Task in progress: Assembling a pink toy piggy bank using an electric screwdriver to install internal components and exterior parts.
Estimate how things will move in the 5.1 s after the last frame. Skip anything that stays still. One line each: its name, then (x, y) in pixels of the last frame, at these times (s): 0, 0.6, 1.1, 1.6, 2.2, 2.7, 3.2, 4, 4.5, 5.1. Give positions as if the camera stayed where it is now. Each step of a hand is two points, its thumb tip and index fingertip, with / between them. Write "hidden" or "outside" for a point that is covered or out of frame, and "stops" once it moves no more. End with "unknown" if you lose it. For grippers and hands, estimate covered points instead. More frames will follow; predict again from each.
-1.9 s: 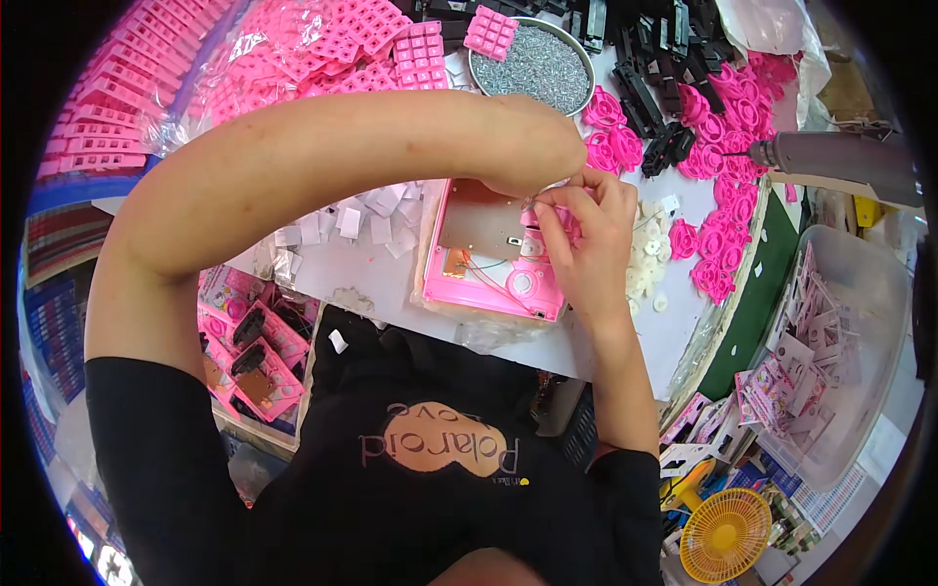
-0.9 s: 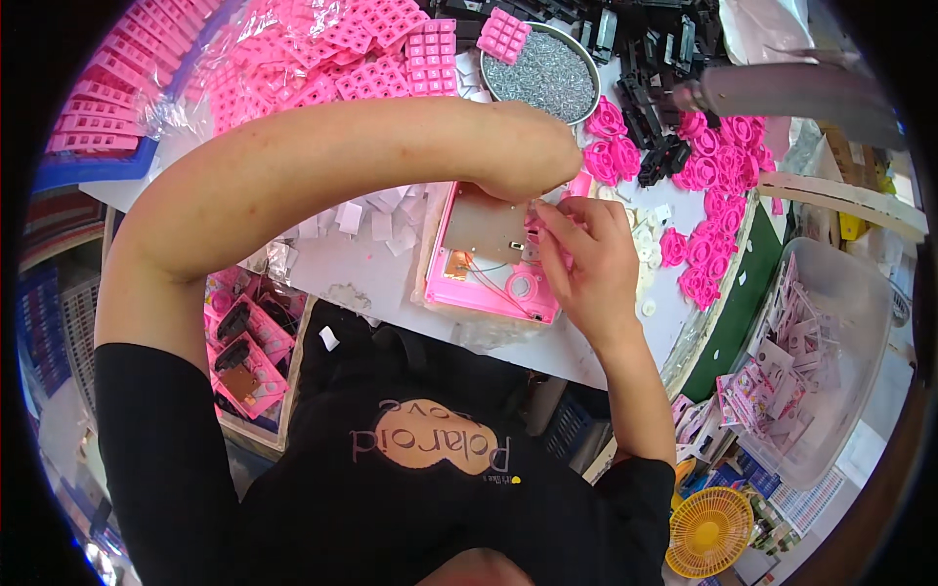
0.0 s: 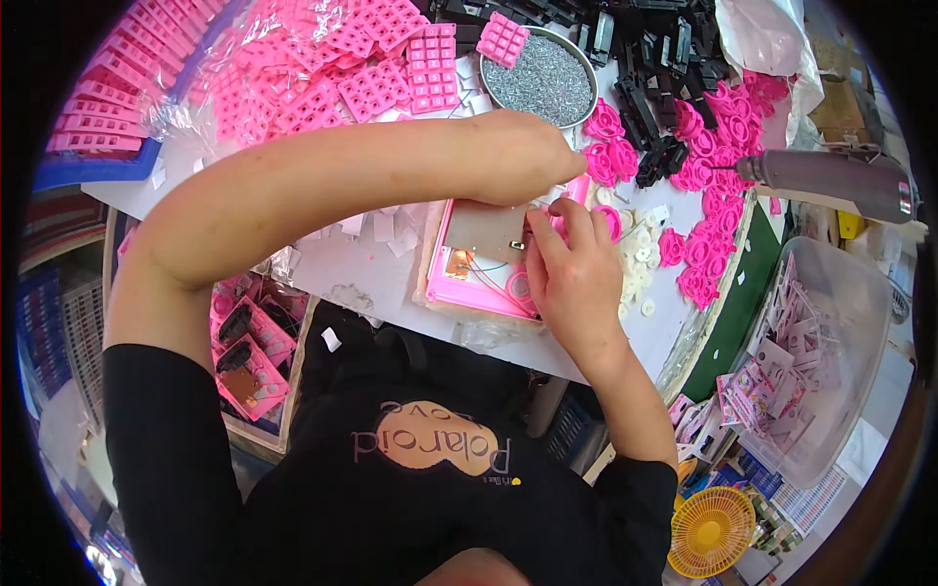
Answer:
pink panel with circuit board: (495, 252) (502, 235) (506, 244) (504, 245) (515, 230) (509, 247) (504, 244) (499, 252) (492, 251) (521, 248)
black plastic feeder module: hidden hidden hidden hidden (638, 131) (528, 223) (513, 216) (502, 224) (495, 224) (524, 217)
left hand: (547, 188)/(543, 172) (506, 149)/(496, 130) (513, 195)/(513, 175) (510, 209)/(517, 199) (479, 195)/(486, 185) (483, 197)/(489, 187) (490, 197)/(489, 184) (481, 216)/(493, 207) (496, 203)/(492, 188) (483, 246)/(496, 199)
right hand: (538, 247)/(536, 212) (541, 234)/(545, 209) (541, 187)/(539, 191) (538, 235)/(543, 182) (654, 126)/(664, 113) (561, 219)/(554, 182) (535, 226)/(546, 195) (528, 234)/(518, 206) (522, 251)/(516, 207) (818, 171)/(828, 147)

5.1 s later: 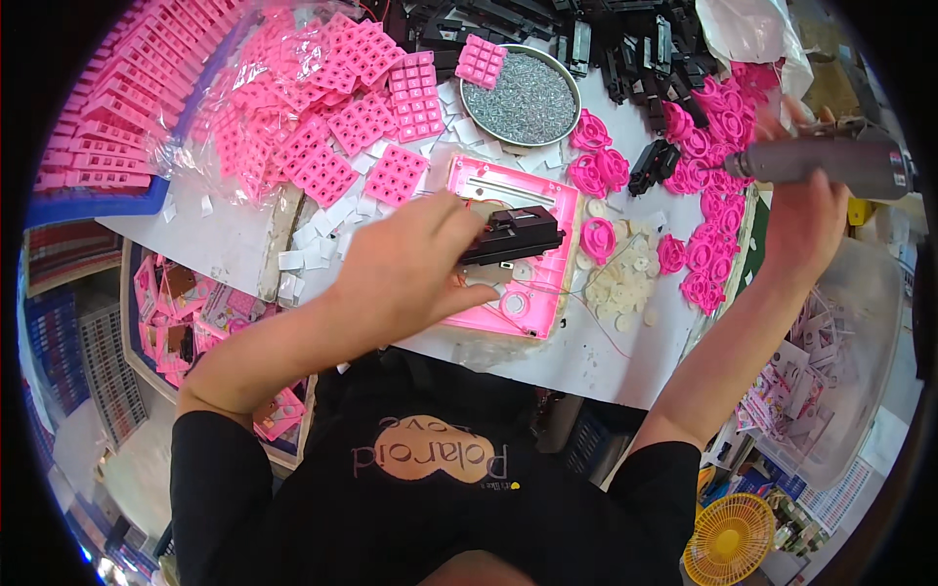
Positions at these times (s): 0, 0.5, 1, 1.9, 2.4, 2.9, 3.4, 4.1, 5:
pink panel with circuit board: (510, 267) (489, 256) (453, 251) (485, 257) (478, 254) (473, 259) (465, 242) (484, 248) (481, 248)
black plastic feeder module: (511, 236) (505, 236) (511, 227) (504, 237) (500, 236) (492, 239) (511, 210) (513, 193) (500, 184)
gray electric screwdriver: (824, 161) (738, 225) (743, 255) (726, 261) (713, 266) (701, 283) (756, 98) (756, 98) (770, 98)
left hand: (474, 267)/(482, 221) (471, 269)/(483, 221) (506, 256)/(505, 239) (486, 275)/(496, 222) (489, 270)/(491, 222) (486, 272)/(491, 224) (487, 260)/(477, 180) (491, 260)/(500, 188) (529, 106)/(516, 103)
right hand: (809, 157)/(818, 129) (658, 209)/(680, 127) (668, 241)/(698, 156) (591, 223)/(631, 165) (546, 214)/(589, 172) (501, 228)/(544, 194) (541, 244)/(538, 195) (540, 223)/(542, 178) (637, 98)/(631, 19)

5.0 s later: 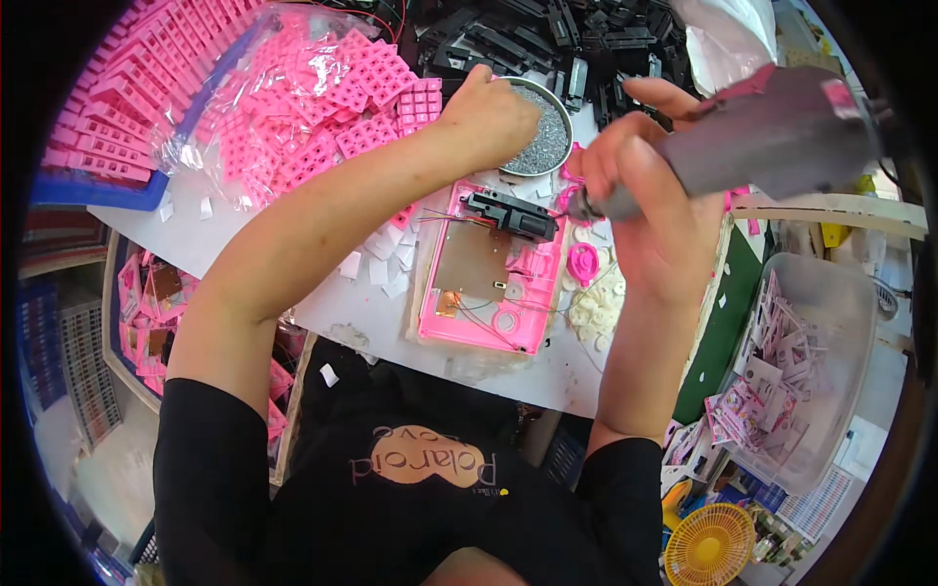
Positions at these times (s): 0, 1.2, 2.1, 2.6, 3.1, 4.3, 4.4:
pink panel with circuit board: (490, 271) (502, 280) (205, 383) hidden hidden hidden hidden
black plastic feeder module: (510, 215) (536, 226) (199, 336) hidden hidden hidden hidden
gray electric screwdriver: (747, 144) (723, 220) (738, 133) stops
round pink dial: (649, 280) (649, 280) (649, 280) (512, 289) (510, 292) (522, 291) (522, 291)
left hand: (525, 138)/(513, 134) (512, 241)/(518, 214) (184, 358)/(188, 306) (471, 354)/(497, 312) (406, 164)/(408, 104) (372, 231)/(384, 198) (371, 235)/(384, 202)
right hand: (634, 149)/(633, 74) (636, 181)/(658, 162) (667, 267)/(666, 253) (528, 282)/(541, 279) (524, 279)/(532, 267) (665, 225)/(669, 215) (667, 228)/(671, 218)

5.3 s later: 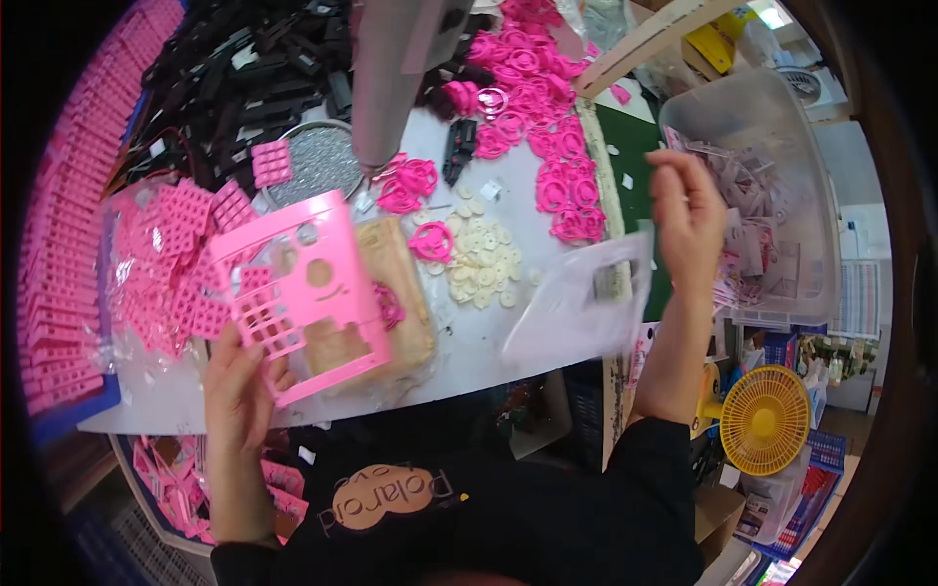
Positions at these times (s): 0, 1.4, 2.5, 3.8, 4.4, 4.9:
pink panel with keypad holes: (300, 296) (314, 315) (301, 327) (303, 335) (326, 309) (365, 319)
printed Hello Kitty card: (583, 300) (310, 346) (292, 351) (301, 351) (321, 331) (343, 275)
left hand: (254, 344)/(260, 308) (280, 368)/(271, 323) (319, 359)/(221, 291) (220, 304)/(242, 302) (255, 333)/(270, 320) (315, 378)/(328, 354)
right hand: (661, 169)/(647, 159) (370, 318)/(379, 220) (332, 405)/(319, 319) (363, 398)/(348, 310) (383, 371)/(363, 299) (440, 312)/(410, 285)

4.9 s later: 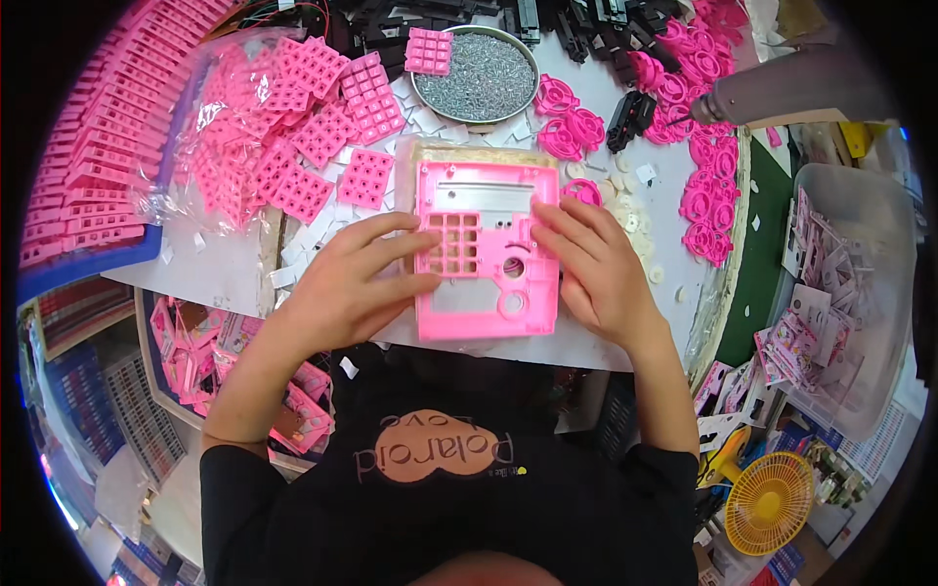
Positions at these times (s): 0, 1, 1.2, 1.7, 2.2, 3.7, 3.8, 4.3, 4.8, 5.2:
gray electric screwdriver: (791, 88) (791, 88) (791, 88) (791, 88) (791, 88) (749, 217) (734, 292) (717, 296) (746, 281) (719, 260)
pink panel with keypad holes: (487, 251) (483, 227) stops
printed Hello Kitty card: (481, 195) (483, 178) (479, 176) (475, 177) (471, 174) (481, 177) stops
small white plastic disc: (646, 343) (646, 343) (644, 327) (487, 307) hidden hidden hidden hidden hidden hidden
left hand: (402, 295)/(431, 273) (446, 311)/(468, 260) (441, 305)/(468, 257) (480, 317)/(474, 316) (472, 289)/(478, 248) (497, 244)/(501, 243) (500, 276)/(502, 266) (502, 284)/(504, 253) (484, 293)/(503, 255) (471, 284)/(499, 252)
right hand: (560, 271)/(542, 231) (660, 349)/(673, 336) (630, 334)/(646, 318) (499, 329)/(510, 309) (519, 236)/(523, 224) (688, 263)/(666, 137) (651, 339)/(663, 230) (637, 336)/(655, 248) (665, 311)/(683, 235) (629, 258)/(636, 197)

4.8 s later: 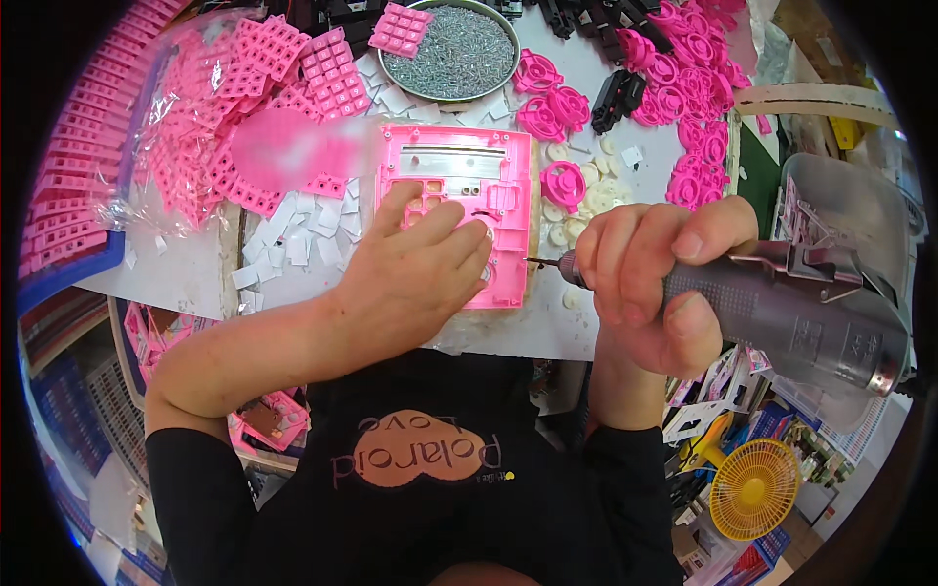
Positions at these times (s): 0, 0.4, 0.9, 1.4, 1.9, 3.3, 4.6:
gray electric screwdriver: (762, 303) (737, 280) (704, 266) (704, 267) (662, 282) (757, 26) (757, 26)
pink panel with keypad holes: (457, 214) (455, 213) (455, 211) (456, 216) (456, 212) (433, 196) (441, 206)
printed Hello Kitty card: (453, 161) (454, 163) (454, 161) (462, 161) (460, 164) (432, 161) (425, 157)
pink keypad button grid: (331, 164) (331, 164) (331, 164) (331, 164) (331, 164) (404, 276) (436, 203)
left hand: (459, 286)/(479, 246) (444, 277)/(475, 242) (452, 279)/(470, 249) (440, 261)/(475, 244) (443, 258)/(462, 250) (368, 278)/(356, 272) (293, 188)/(293, 137)
right hand: (671, 334)/(694, 244) (633, 271)/(641, 196) (566, 242)/(589, 190) (568, 245)/(589, 193) (500, 254)/(537, 229) (417, 304)/(397, 271) (430, 325)/(407, 231)

